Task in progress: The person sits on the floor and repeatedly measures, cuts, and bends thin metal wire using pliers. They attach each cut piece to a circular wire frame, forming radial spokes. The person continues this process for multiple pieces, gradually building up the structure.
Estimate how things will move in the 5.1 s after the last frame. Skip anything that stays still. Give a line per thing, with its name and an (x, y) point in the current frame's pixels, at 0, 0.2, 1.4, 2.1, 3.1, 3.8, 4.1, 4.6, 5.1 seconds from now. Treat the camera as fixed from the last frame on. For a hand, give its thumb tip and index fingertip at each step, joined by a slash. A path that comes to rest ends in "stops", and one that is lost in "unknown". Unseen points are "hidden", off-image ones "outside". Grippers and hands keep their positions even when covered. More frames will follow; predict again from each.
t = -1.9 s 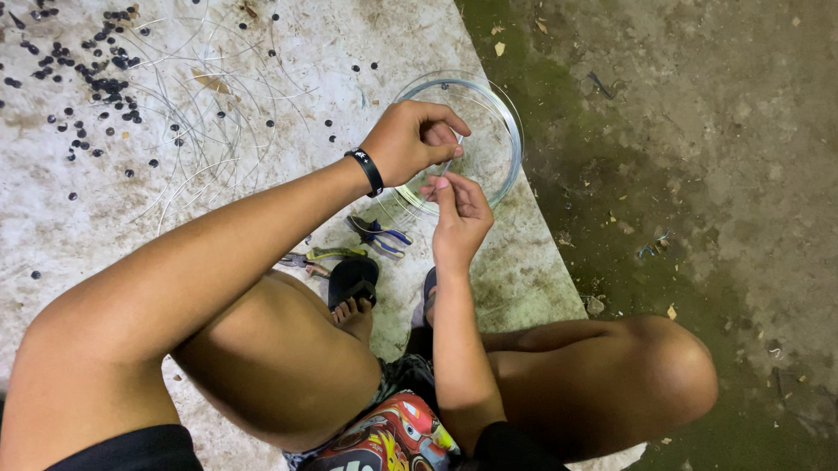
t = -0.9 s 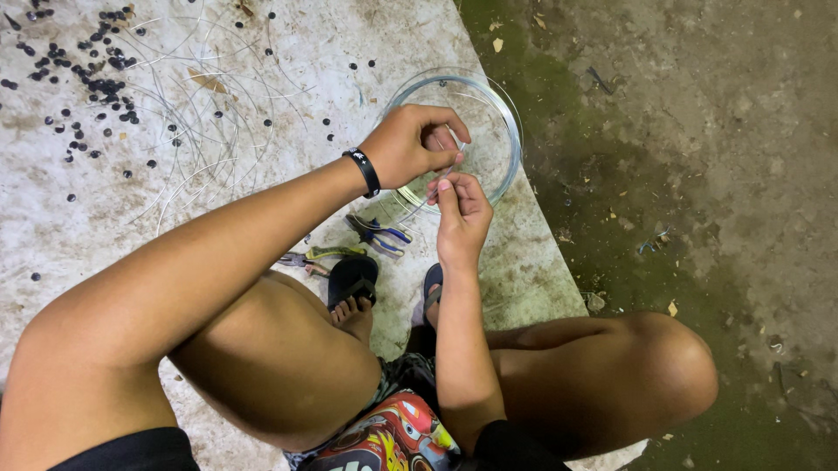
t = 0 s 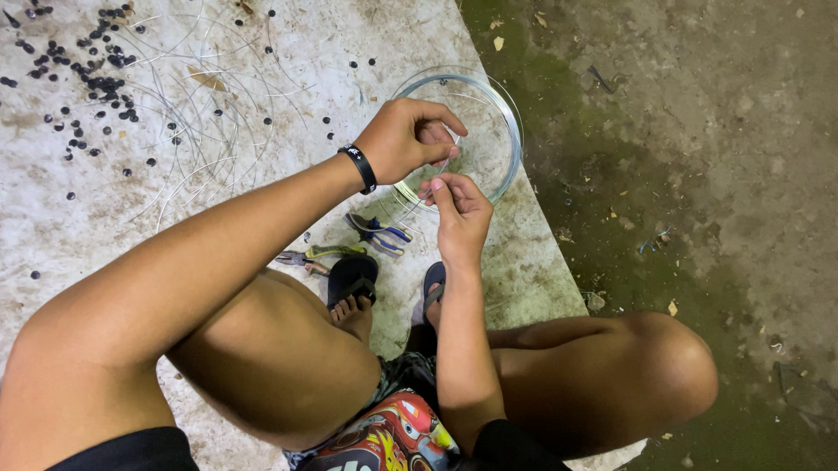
short straight wire piece: (453, 137) (462, 141) (431, 160) hidden (446, 168) (442, 159) (442, 149) (438, 145) (442, 101)
long thin wire strand: (443, 169) (449, 168) (456, 167) (448, 192) (459, 187) (461, 185) (463, 184) (457, 186) (458, 70)
left hand: (451, 150)/(459, 134) (452, 152)/(458, 139) (441, 169)/(441, 167) (439, 196)/(438, 192) (451, 164)/(453, 161) (426, 120)/(432, 115) (429, 109)/(436, 105) (431, 114)/(433, 112) (457, 78)/(458, 78)
right hand: (437, 182)/(434, 178) (443, 181)/(439, 178) (568, 183)/(595, 182) (450, 200)/(451, 199) (465, 189)/(466, 187) (475, 199)/(476, 201) (476, 200)/(477, 202) (465, 204)/(465, 206) (425, 217)/(428, 207)

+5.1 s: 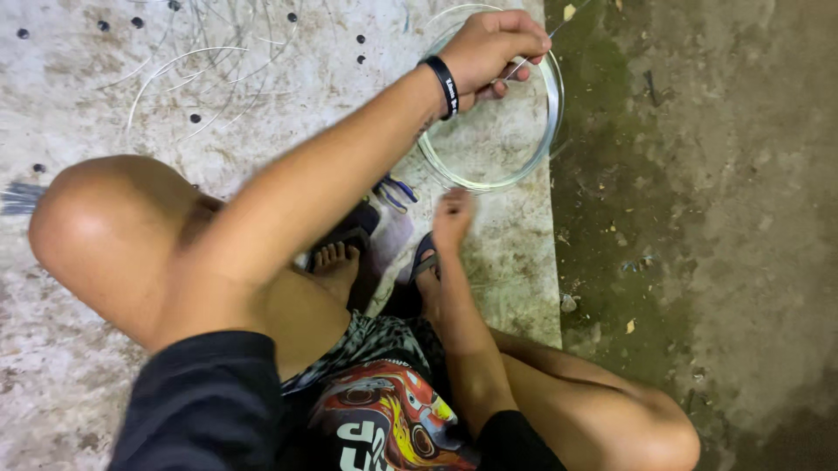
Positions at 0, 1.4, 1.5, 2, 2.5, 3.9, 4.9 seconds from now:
blue-handled pliers: (392, 190) (482, 123) (480, 120) (481, 122) (484, 125) (473, 117) (430, 141)
short straight wire piece: (519, 65) (477, 106) (475, 104) (473, 119) (475, 119) (454, 109) hidden
long thin wire strand: (550, 35) (517, 88) (518, 84) (523, 99) (526, 100) (521, 96) hidden
left hand: (545, 44)/(546, 45) (470, 112)/(467, 117) (466, 112)/(462, 116) (469, 124)/(465, 129) (471, 125)/(468, 130) (450, 68)/(446, 84) (428, 98)/(430, 95)
right hand: (445, 182)/(452, 173) (466, 128)/(471, 98) (463, 128)/(466, 98) (457, 118)/(463, 101) (458, 118)/(465, 104) (447, 106)/(457, 114) (412, 137)/(417, 109)

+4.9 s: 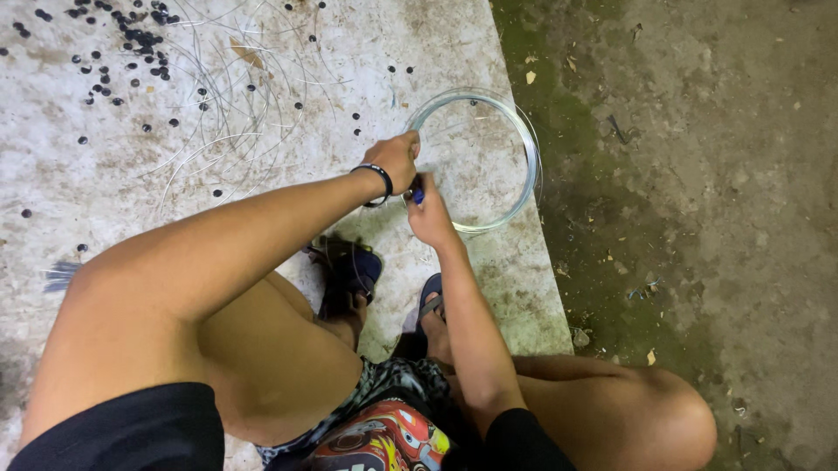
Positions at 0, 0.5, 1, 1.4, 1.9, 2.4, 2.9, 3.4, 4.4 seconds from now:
blue-handled pliers: (416, 190) (388, 257) stops
short straight wire piece: hidden hidden (453, 141) (445, 146) (406, 164) (442, 152) (521, 127) (459, 148) (444, 164)
left hand: (412, 157)/(415, 154) (409, 136)/(408, 137) (400, 134)/(412, 134) (347, 101)/(361, 81) (460, 74)/(460, 97) (468, 80)/(465, 117) (441, 167)/(446, 172) (452, 147)/(459, 148) (453, 153)/(453, 158)
right hand: (402, 190)/(404, 166) (387, 193)/(401, 173) (457, 109)/(444, 118) (447, 115)/(435, 126) (402, 159)/(392, 164) (452, 139)/(444, 145) (534, 120)/(520, 122) (478, 132)/(465, 132) (460, 145)/(449, 141)

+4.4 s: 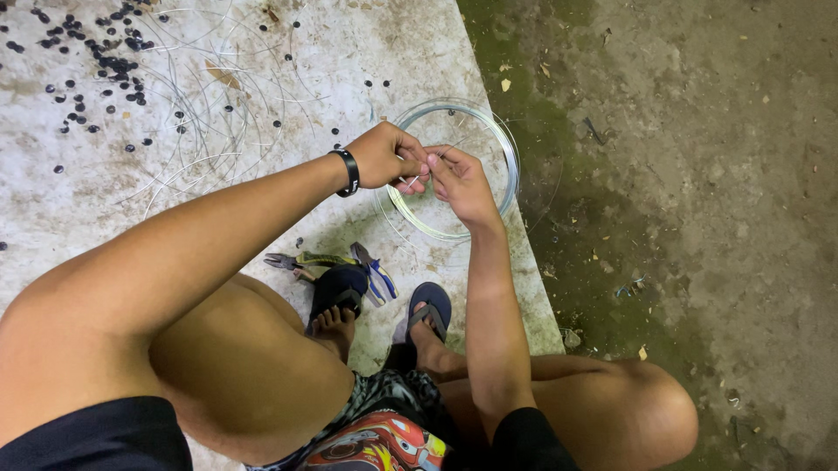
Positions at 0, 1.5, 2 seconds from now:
short straight wire piece: (416, 178) (419, 201) (423, 202)
left hand: (424, 167)/(425, 172) (431, 185)/(439, 179) (435, 186)/(443, 179)
right hand: (431, 159)/(420, 155) (410, 218)/(439, 150) (415, 215)/(441, 151)

